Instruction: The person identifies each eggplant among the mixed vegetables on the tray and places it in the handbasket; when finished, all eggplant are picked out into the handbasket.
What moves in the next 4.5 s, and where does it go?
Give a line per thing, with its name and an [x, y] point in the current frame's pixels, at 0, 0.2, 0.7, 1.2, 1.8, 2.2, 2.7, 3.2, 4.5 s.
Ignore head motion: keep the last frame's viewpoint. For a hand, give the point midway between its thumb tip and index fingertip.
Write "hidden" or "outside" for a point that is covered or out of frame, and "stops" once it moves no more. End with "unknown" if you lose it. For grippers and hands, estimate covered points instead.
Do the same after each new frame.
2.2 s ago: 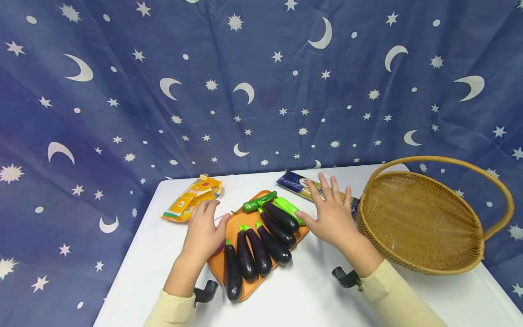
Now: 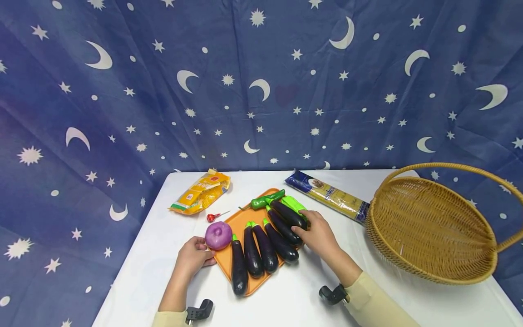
dark purple eggplant with green stem: [288, 214] [289, 214] [289, 215] [290, 214] [295, 212] [299, 209] [307, 203] [318, 200] [367, 199]
right hand: [295, 219] [295, 220] [294, 220] [298, 218] [302, 215] [306, 213] [316, 210] [329, 208] [383, 211]

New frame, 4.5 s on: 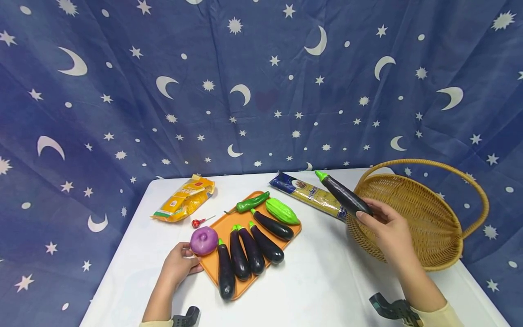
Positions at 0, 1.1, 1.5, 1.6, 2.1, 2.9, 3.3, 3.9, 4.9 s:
dark purple eggplant with green stem: [345, 196] [388, 206] [400, 211] [401, 213] [401, 224] [396, 235] [394, 234] [393, 225] [394, 228]
right hand: [360, 206] [403, 220] [414, 224] [417, 225] [417, 231] [409, 239] [406, 238] [401, 225] [351, 211]

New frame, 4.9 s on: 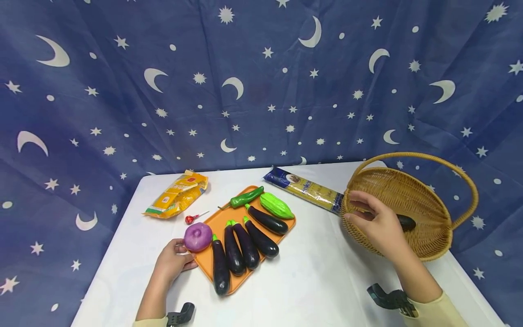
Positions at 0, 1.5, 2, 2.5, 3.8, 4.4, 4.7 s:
dark purple eggplant with green stem: [268, 221] [268, 221] [268, 221] [268, 221] [271, 212] [276, 202] [281, 199]
right hand: [346, 205] [285, 216] [275, 219] [271, 225] [276, 216] [284, 209] [290, 207]

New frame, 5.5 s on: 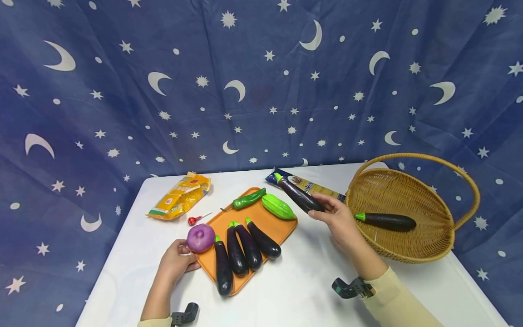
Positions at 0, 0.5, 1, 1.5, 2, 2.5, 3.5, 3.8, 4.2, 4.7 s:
dark purple eggplant with green stem: [301, 196] [318, 196] [337, 195] [361, 198] [381, 201] [395, 206] [386, 221] [382, 233] stops
right hand: [309, 204] [327, 205] [344, 205] [368, 208] [388, 211] [398, 214] [394, 227] [394, 226] [388, 216] [375, 203]

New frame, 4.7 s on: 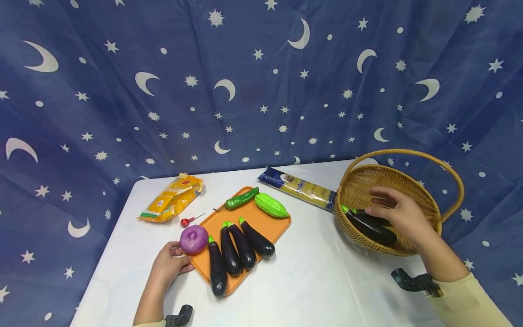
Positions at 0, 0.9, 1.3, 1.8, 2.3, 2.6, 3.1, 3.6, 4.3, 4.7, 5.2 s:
right hand: [365, 199] [321, 188] [306, 191] [292, 197] [279, 206] [273, 212] [264, 221] [258, 233] [253, 240] [254, 241] [259, 235]

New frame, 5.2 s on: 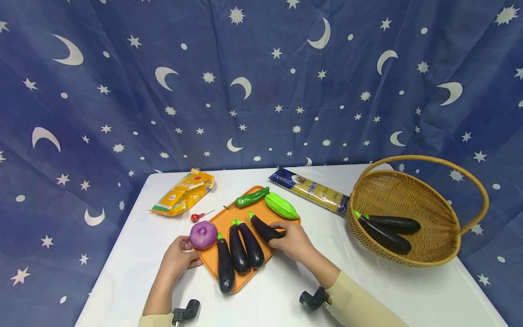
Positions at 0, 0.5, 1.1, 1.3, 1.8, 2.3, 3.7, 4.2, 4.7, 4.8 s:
dark purple eggplant with green stem: [267, 231] [267, 225] [278, 217] [283, 213] [291, 208] [301, 205] [336, 199] [358, 201] [370, 203] [372, 205]
right hand: [268, 235] [272, 230] [282, 223] [287, 219] [296, 215] [305, 211] [341, 208] [360, 207] [374, 210] [378, 212]

